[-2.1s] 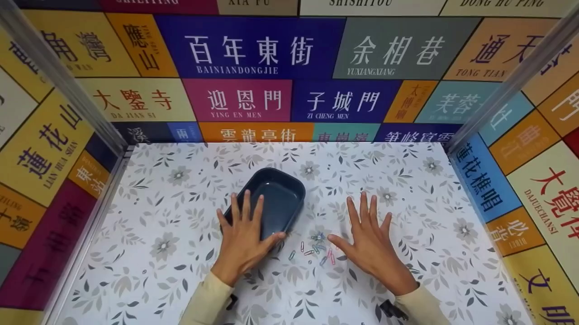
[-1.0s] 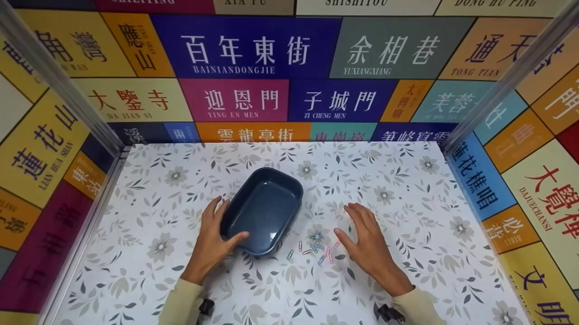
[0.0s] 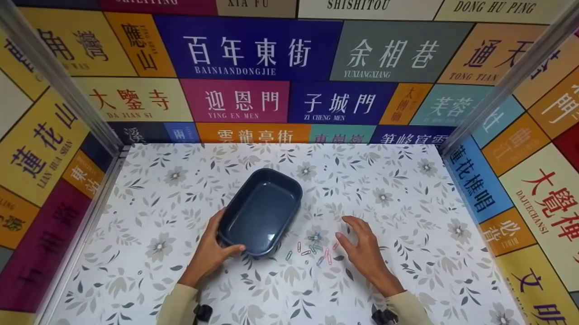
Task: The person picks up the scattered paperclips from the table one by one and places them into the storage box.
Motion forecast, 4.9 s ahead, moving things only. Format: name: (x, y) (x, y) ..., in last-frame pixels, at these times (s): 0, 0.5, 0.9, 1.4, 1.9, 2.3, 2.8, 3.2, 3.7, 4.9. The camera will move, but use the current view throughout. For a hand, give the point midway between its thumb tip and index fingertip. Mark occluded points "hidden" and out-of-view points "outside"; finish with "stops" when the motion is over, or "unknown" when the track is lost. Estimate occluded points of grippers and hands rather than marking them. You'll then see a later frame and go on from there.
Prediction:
pink paperclip: (335, 246) (335, 246) (335, 246) (335, 246) (335, 246) (335, 246) (335, 246) (333, 242) (331, 229) (299, 221)
right hand: (345, 222) (344, 225) (342, 230) (342, 238) (340, 239) (341, 240) (344, 242) (341, 239) (338, 224) (306, 217)

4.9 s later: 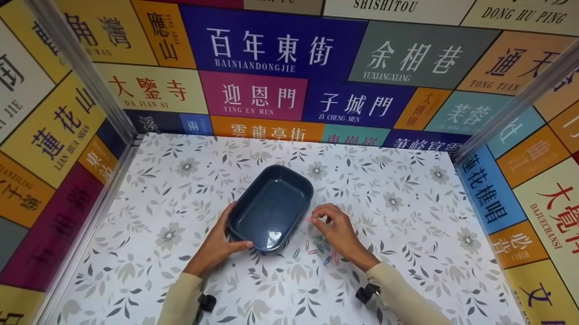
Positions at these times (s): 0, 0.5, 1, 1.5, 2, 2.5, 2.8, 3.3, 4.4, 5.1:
pink paperclip: (310, 219) (299, 217) (286, 219) (277, 222) (270, 225) (263, 228) (261, 231) (256, 235) stops
right hand: (317, 216) (308, 213) (295, 215) (286, 216) (277, 220) (272, 222) (267, 225) (262, 231) (275, 219) (292, 228)

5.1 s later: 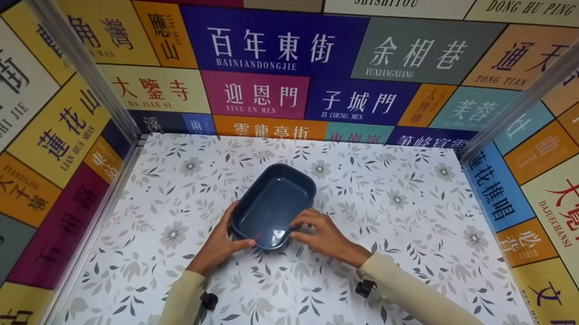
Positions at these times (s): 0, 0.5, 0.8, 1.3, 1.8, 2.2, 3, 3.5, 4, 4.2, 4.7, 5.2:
right hand: (295, 227) (312, 226) (323, 223) (335, 222) (346, 224) (346, 226) (337, 233) (337, 234) (339, 232) (339, 232) (339, 231) (340, 225)

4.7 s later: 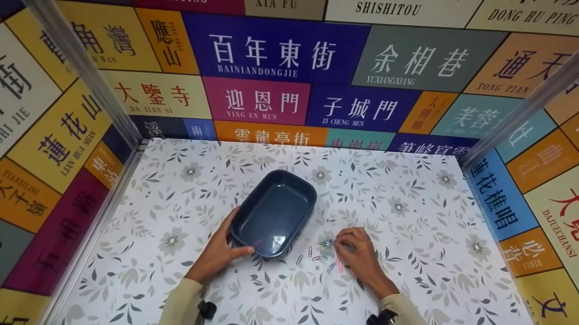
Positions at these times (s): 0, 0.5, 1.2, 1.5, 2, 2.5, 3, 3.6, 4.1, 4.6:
light blue paperclip: (333, 242) (332, 238) (322, 230) (317, 228) (306, 224) (295, 221) (287, 219) (277, 218) (268, 221) (264, 222)
right hand: (340, 238) (341, 233) (330, 227) (325, 224) (316, 221) (305, 219) (296, 215) (286, 214) (278, 217) (272, 219)

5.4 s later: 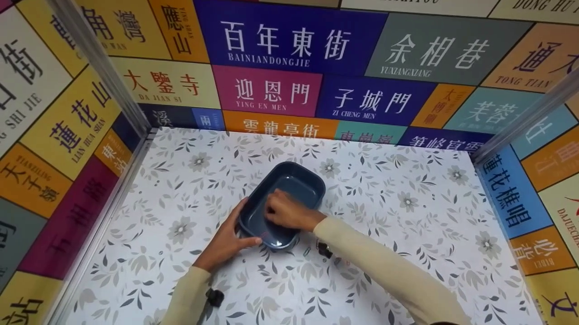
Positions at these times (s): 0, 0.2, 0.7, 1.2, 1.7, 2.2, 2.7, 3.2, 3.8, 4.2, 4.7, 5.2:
right hand: (272, 213) (271, 213) (276, 207) (295, 204) (312, 212) (326, 228) (338, 231) (344, 232) stops

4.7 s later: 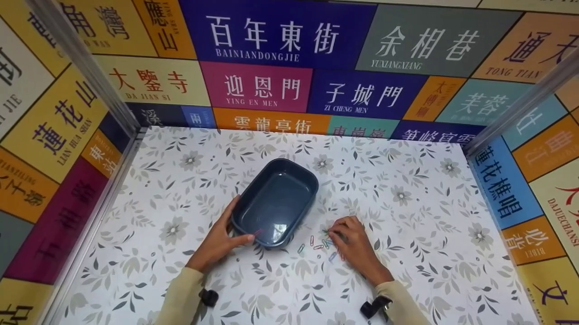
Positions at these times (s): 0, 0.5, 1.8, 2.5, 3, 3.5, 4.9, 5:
green paperclip: (326, 232) (327, 231) (321, 211) (308, 205) (300, 202) (288, 204) (271, 211) (270, 212)
right hand: (334, 228) (336, 229) (330, 209) (317, 202) (310, 198) (298, 203) (279, 205) (278, 206)

